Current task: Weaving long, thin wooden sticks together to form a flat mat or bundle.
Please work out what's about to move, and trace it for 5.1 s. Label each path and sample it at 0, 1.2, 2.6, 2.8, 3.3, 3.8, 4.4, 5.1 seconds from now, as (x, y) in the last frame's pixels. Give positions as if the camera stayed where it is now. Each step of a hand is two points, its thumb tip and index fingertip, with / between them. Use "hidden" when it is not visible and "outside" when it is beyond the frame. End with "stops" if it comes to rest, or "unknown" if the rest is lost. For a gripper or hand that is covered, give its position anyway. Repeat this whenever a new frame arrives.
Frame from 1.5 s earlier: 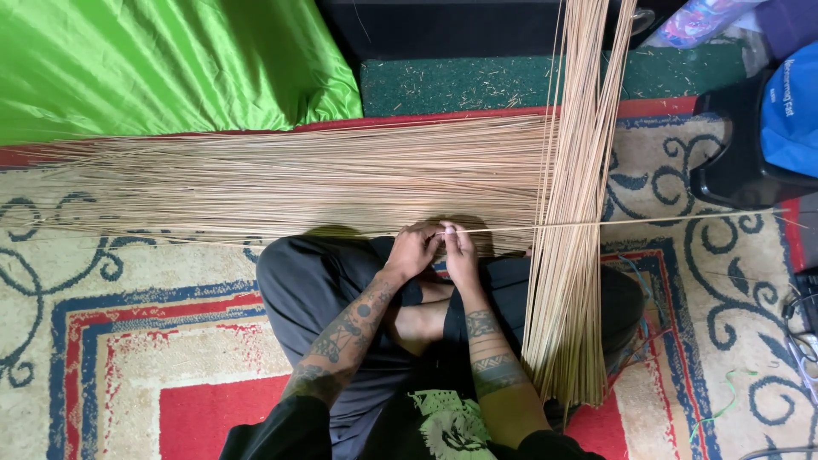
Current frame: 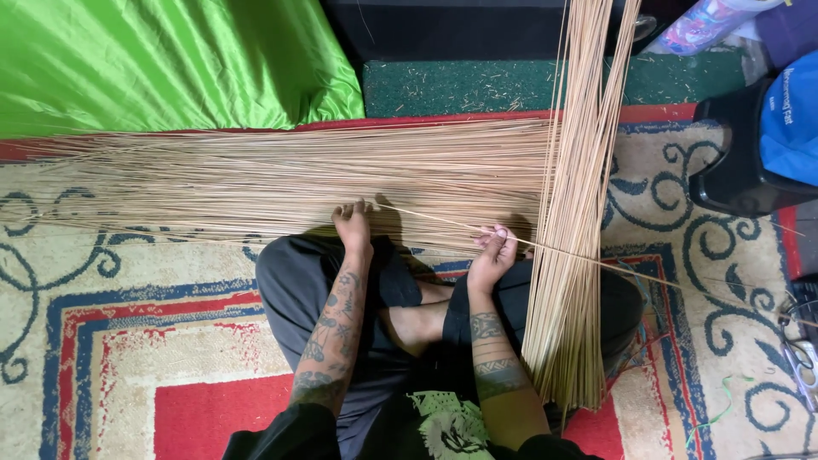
long thin wooden stick: (447, 221) (454, 225) (475, 231) (476, 231) (477, 228) (476, 236) (476, 231) (468, 230)
left hand: (361, 199)/(338, 207) (411, 211)/(413, 202) (421, 225)/(417, 212) (403, 224)/(404, 214) (394, 219)/(393, 210) (413, 225)/(414, 217) (368, 219)/(375, 214) (361, 218)/(364, 211)
right hand: (503, 231)/(496, 225) (482, 225)/(472, 217) (489, 225)/(484, 211) (505, 226)/(499, 212) (507, 226)/(502, 215) (468, 231)/(460, 221) (498, 225)/(492, 215) (499, 228)/(492, 217)

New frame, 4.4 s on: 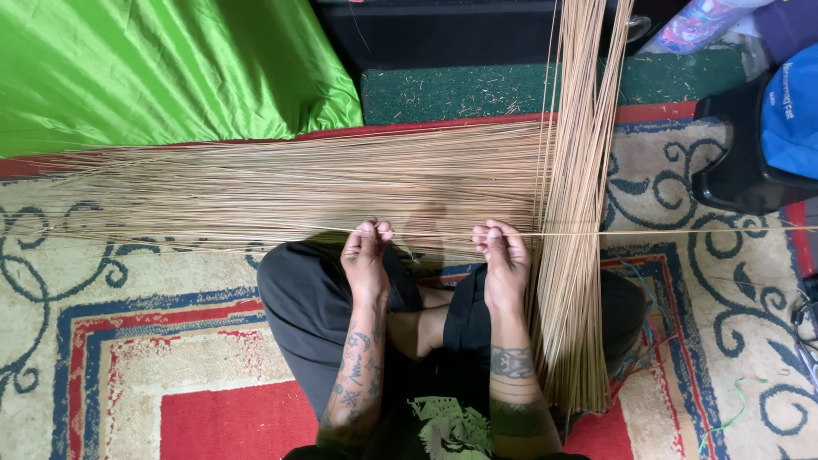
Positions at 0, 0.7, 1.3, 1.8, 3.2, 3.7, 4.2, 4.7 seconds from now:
long thin wooden stick: (473, 234) (465, 233) (460, 229) (447, 231) (461, 233) stops
left hand: (366, 224)/(373, 219) (359, 223)/(362, 215) (347, 222)/(348, 213) (300, 228)/(301, 221) (328, 225)/(329, 214) (365, 224)/(369, 216) (391, 231)/(395, 227) (372, 223)/(381, 217)
right hand: (495, 228)/(489, 217) (496, 231)/(489, 219) (502, 229)/(496, 220) (519, 230)/(515, 218) (534, 230)/(533, 218) (503, 234)/(496, 230) (496, 232)/(487, 227) (491, 233)/(480, 228)

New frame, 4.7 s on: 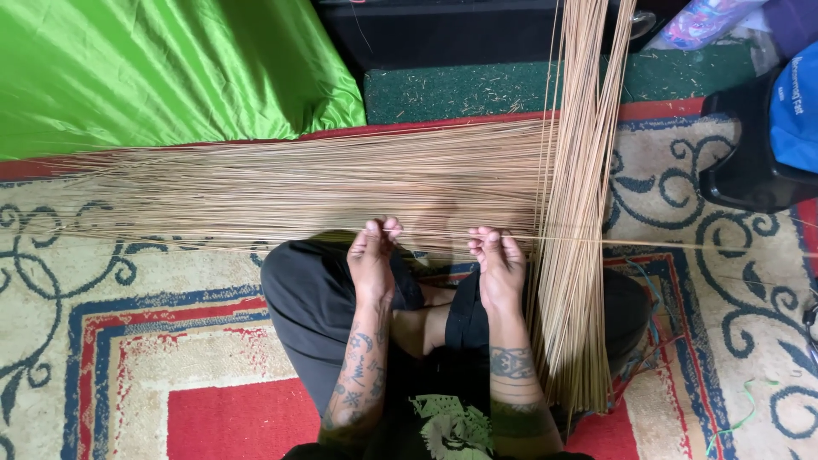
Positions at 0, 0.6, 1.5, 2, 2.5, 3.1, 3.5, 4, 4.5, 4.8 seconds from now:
left hand: (373, 222)/(382, 216) (350, 220)/(354, 208) (339, 224)/(337, 209) (389, 230)/(390, 214) (400, 280)/(366, 195) (308, 232)/(309, 221) (296, 229)/(295, 219) (363, 226)/(361, 214) (349, 226)/(347, 215) (337, 225)/(334, 214)
right hand: (492, 231)/(481, 226) (499, 228)/(490, 222) (527, 229)/(526, 215) (504, 232)/(502, 218) (515, 229)/(514, 216) (540, 229)/(536, 217) (543, 229)/(540, 216) (510, 229)/(507, 216) (532, 228)/(527, 216) (556, 230)/(554, 215)

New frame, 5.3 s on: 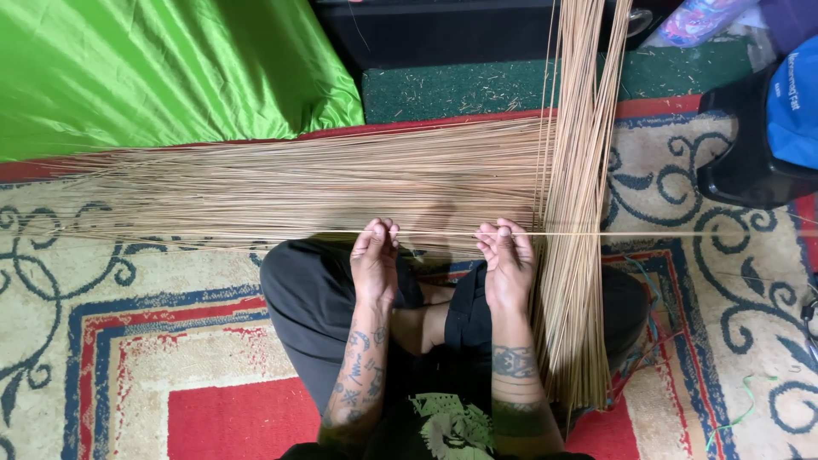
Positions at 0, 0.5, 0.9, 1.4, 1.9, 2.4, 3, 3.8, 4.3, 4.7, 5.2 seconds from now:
long thin wooden stick: (458, 233) (460, 230) (460, 229) (459, 234) (458, 234) (457, 232) (457, 236) (417, 228) (293, 228) (566, 110) (615, 131)
left hand: (378, 228)/(376, 219) (355, 225)/(351, 215) (365, 224)/(370, 213) (353, 226)/(354, 218) (337, 227)/(335, 220) (322, 225)/(320, 215) (348, 226)/(349, 215) (366, 224)/(370, 213) (322, 228)/(328, 212) (351, 222)/(353, 203) (517, 271)/(516, 245)
right hand: (506, 228)/(503, 216) (538, 226)/(538, 214) (513, 227)/(513, 216) (520, 227)/(519, 218) (539, 227)/(537, 217) (526, 227)/(525, 217) (518, 227)/(516, 217) (505, 227)/(516, 211) (468, 242)/(462, 233) (636, 250)/(635, 242) (577, 242)/(573, 237)

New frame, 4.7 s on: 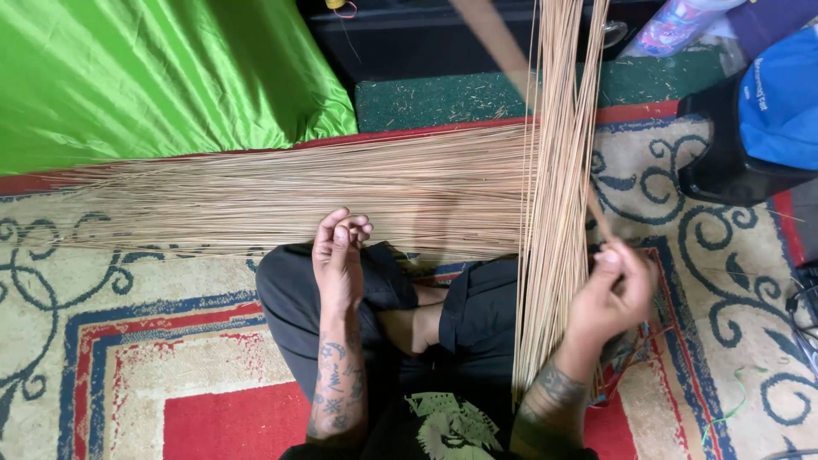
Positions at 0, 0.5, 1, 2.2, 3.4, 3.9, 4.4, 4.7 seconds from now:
long thin wooden stick: (543, 115) (591, 135) (573, 173) hidden hidden hidden hidden hidden
bundle of thin wooden sticks: (559, 194) (559, 194) (559, 194) (579, 193) stops
left hand: (340, 227)/(342, 209) (503, 272)/(502, 247) (555, 298)/(548, 287) (605, 265)/(557, 242) (584, 283)/(564, 251) (584, 286)/(544, 245) (604, 287)/(561, 250) (593, 297)/(550, 252)
right hand: (615, 247)/(613, 240) (561, 242)/(556, 238) (573, 203)/(564, 199) (606, 182)/(588, 193) (554, 202)/(566, 183) (549, 202)/(563, 188) (549, 207)/(562, 199) (552, 207)/(563, 202)

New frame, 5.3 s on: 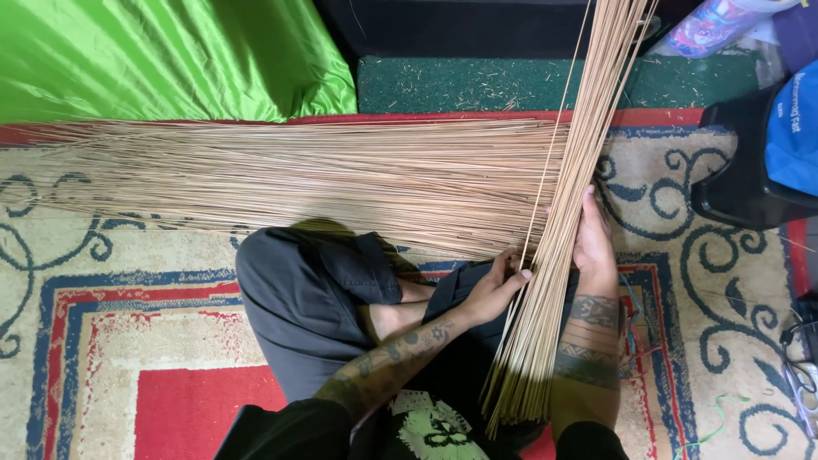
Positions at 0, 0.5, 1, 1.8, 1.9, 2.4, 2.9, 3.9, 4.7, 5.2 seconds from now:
long thin wooden stick: hidden hidden hidden (284, 209) (269, 205) (314, 221) (408, 222) (449, 220) (456, 221) (448, 219)
left hand: (533, 268)/(513, 249) (515, 276)/(515, 269) (468, 265)/(466, 259) (362, 198)/(362, 194) (349, 186)/(346, 182) (410, 223)/(410, 220) (428, 224)/(429, 221) (407, 225)/(402, 229) (346, 203)/(347, 191) (300, 202)/(298, 191)
right hand: (592, 189)/(579, 196) (595, 194)/(579, 195) (601, 196)/(589, 197) (393, 230)/(398, 220) (384, 241)/(387, 231) (445, 216)/(432, 206) (433, 219)/(428, 210) (478, 215)/(476, 205) (481, 217)/(474, 208) (491, 217)/(487, 210)

